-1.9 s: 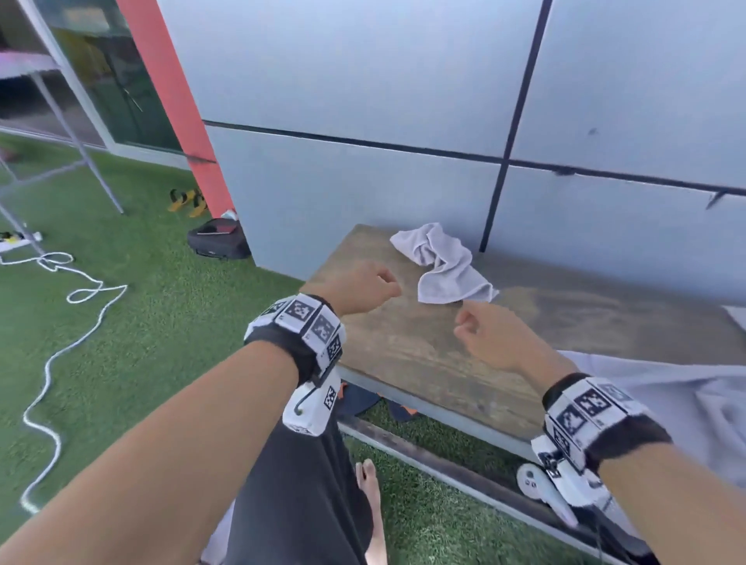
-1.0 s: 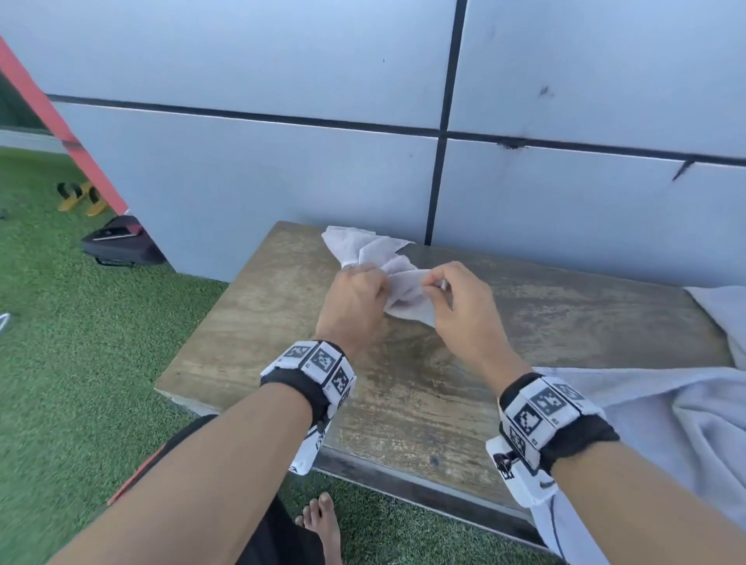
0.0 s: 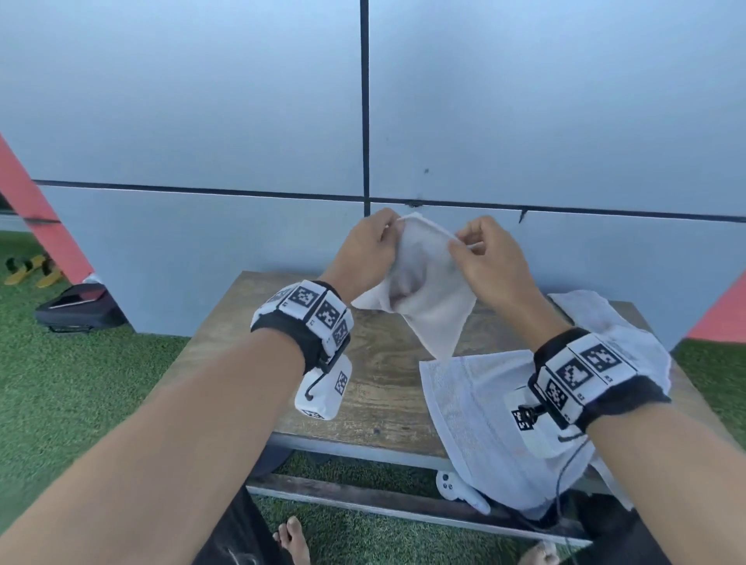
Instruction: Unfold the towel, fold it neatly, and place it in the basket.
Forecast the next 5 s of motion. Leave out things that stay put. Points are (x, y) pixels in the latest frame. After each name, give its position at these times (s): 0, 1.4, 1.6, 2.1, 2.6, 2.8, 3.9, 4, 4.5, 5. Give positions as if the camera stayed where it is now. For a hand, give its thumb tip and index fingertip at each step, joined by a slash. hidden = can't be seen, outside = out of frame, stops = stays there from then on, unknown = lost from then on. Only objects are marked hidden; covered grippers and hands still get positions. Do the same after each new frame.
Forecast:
small light grey towel with checkered stripe: (427, 282) (405, 371) (408, 347) (401, 354) (419, 359) (428, 373) (440, 396) (440, 395) (417, 262) (406, 229)
left hand: (396, 221)/(394, 240) (397, 285)/(398, 287) (335, 284)/(340, 287) (355, 265)/(323, 278) (380, 280)/(358, 292) (419, 290)/(393, 305) (407, 387)/(390, 395) (414, 395)/(397, 401) (402, 228)/(390, 235) (340, 192)/(349, 196)
right hand: (452, 239)/(457, 241) (412, 298)/(420, 297) (441, 265)/(452, 282) (427, 290)/(433, 268) (424, 290)/(430, 281) (418, 283)/(422, 282) (458, 380)/(455, 384) (452, 380)/(450, 386) (445, 235)/(446, 239) (469, 194)/(470, 201)

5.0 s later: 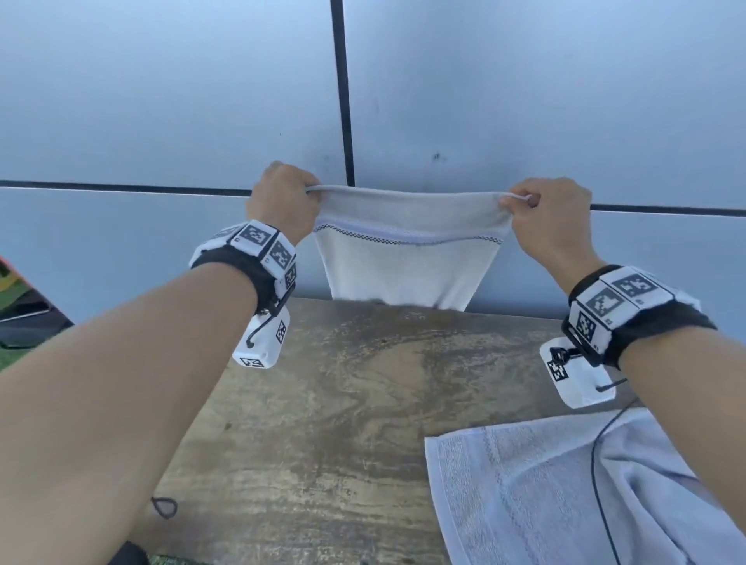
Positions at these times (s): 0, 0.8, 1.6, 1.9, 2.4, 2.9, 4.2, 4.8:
small light grey towel with checkered stripe: (408, 247) (388, 332) (389, 488) (387, 559) (396, 462) (394, 403) (397, 424) (388, 428)
left hand: (309, 194)/(324, 199) (265, 326)/(265, 341) (213, 454)/(216, 468) (232, 529)/(240, 531) (275, 376)/(290, 379) (304, 317)/(297, 329) (333, 361)/(330, 359) (321, 370)/(299, 384)
right hand: (503, 195)/(503, 204) (514, 333)/(509, 342) (589, 464)/(580, 471) outside (516, 375)/(520, 392) (466, 312)/(471, 322) (453, 362)/(451, 359) (447, 392)/(451, 388)

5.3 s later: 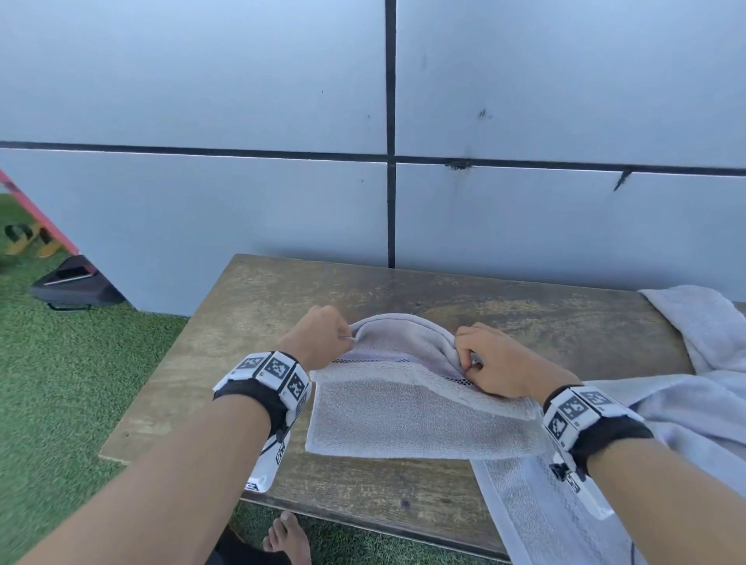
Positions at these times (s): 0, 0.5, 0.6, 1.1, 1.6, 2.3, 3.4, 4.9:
small light grey towel with checkered stripe: (417, 394) (419, 389) (419, 393) (420, 394) (420, 388) (425, 275) (416, 255) (402, 376)
left hand: (354, 337)/(337, 351) (336, 320)/(324, 337) (334, 329)/(316, 347) (331, 333)/(324, 347) (325, 325)/(322, 328) (276, 175)/(275, 187) (259, 180)/(269, 187) (304, 350)/(301, 353)
right hand: (469, 371)/(471, 372) (496, 338)/(498, 339) (501, 349)/(504, 353) (500, 340)/(510, 344) (505, 329)/(514, 330) (600, 162)/(610, 165) (597, 183)/(591, 187) (471, 318)/(468, 323)

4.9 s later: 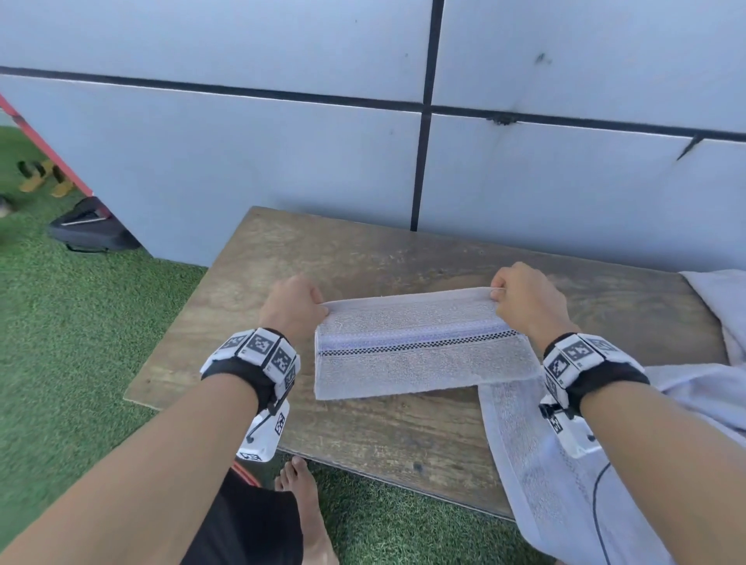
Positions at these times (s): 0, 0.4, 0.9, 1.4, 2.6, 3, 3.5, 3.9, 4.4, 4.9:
small light grey towel with checkered stripe: (420, 344) (413, 348) (417, 373) (416, 266) (413, 341) (411, 346) (407, 345) (412, 342) (405, 336) (404, 337)
left hand: (321, 311)/(318, 314) (324, 307)/(320, 308) (315, 328)/(311, 334) (290, 270)/(282, 265) (313, 349)/(299, 364) (296, 337)/(286, 348) (296, 368)/(291, 373) (349, 332)/(340, 308) (389, 328)/(379, 292) (369, 325)/(353, 291)
right hand: (497, 290)/(494, 295) (504, 305)/(502, 316) (496, 322)/(505, 331) (549, 244)/(547, 244) (528, 352)/(532, 364) (537, 329)/(539, 319) (522, 365)/(527, 367) (477, 341)/(477, 322) (415, 328)/(417, 294) (450, 321)/(462, 291)

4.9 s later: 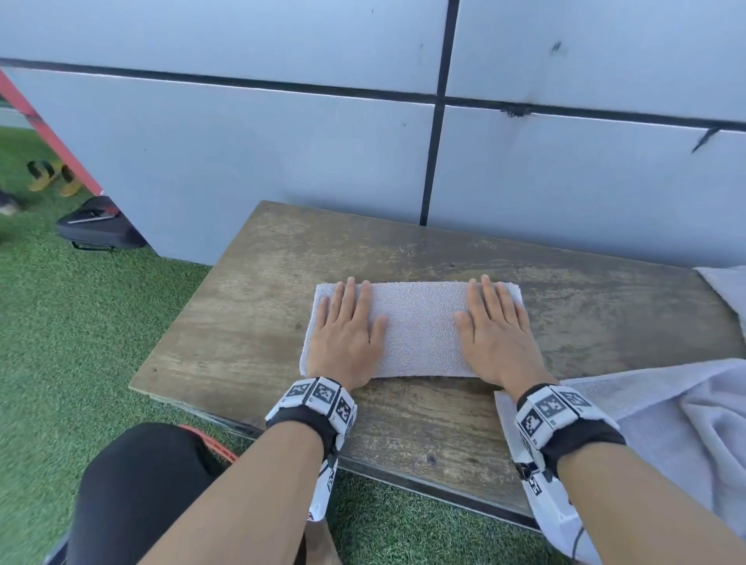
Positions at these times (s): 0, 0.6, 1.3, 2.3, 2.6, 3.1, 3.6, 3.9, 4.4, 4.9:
small light grey towel with checkered stripe: (415, 328) (414, 338) (412, 386) (415, 388) (399, 418) (380, 420) (386, 387) (384, 387) (377, 395) (371, 395)
left hand: (380, 316)/(363, 282) (378, 346)/(325, 327) (361, 444)/(358, 385) (358, 373)/(360, 384) (342, 349)/(345, 359) (323, 367)/(322, 377) (337, 337)/(335, 340) (333, 338)/(327, 340) (373, 372)/(369, 339) (339, 348)/(332, 304)
right hand: (463, 312)/(474, 283) (424, 379)/(434, 368) (441, 489)/(417, 395) (428, 464)/(420, 424) (470, 386)/(468, 416) (416, 392)/(419, 392) (429, 353)/(441, 374) (425, 351)/(438, 372) (386, 370)/(376, 336) (407, 348)/(416, 350)

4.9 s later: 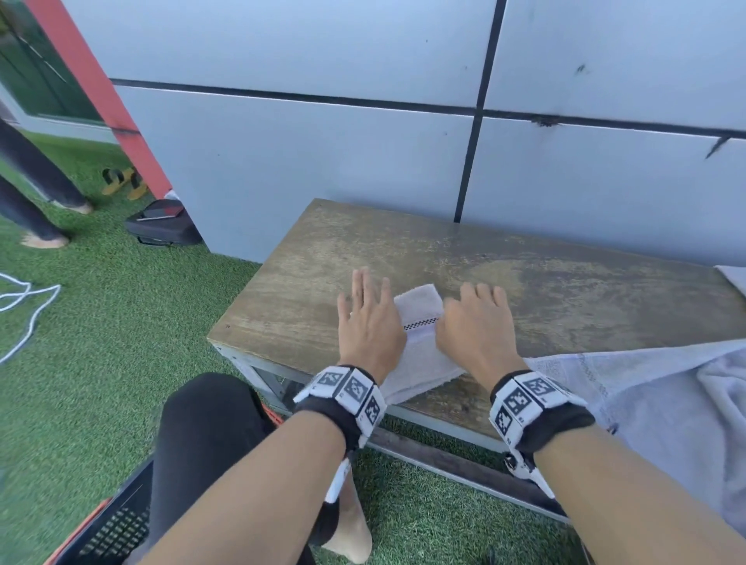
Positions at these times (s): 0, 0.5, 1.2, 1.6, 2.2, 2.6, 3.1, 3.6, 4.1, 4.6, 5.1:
small light grey towel with checkered stripe: (417, 344) (410, 344) (393, 308) (138, 297) (200, 466) (185, 538) (183, 554) (183, 557) (183, 557) hidden hidden
left hand: (387, 311)/(382, 275) (387, 325)/(364, 299) (391, 296)/(380, 279) (38, 289)/(42, 270) (153, 488)/(141, 483) (139, 551)/(153, 538) (143, 551)/outside (118, 478)/(120, 487) (117, 327)/(117, 340) (449, 321)/(429, 337) (589, 415)/(558, 361)
right hand: (446, 313)/(453, 318) (428, 325)/(431, 294) (421, 318)/(420, 306) (191, 309)/(190, 298) (197, 449)/(207, 426) (186, 505)/(185, 489) (201, 519)/(188, 507) (156, 436)/(153, 438) (173, 341)/(169, 349) (459, 335)/(460, 343) (685, 437)/(734, 420)

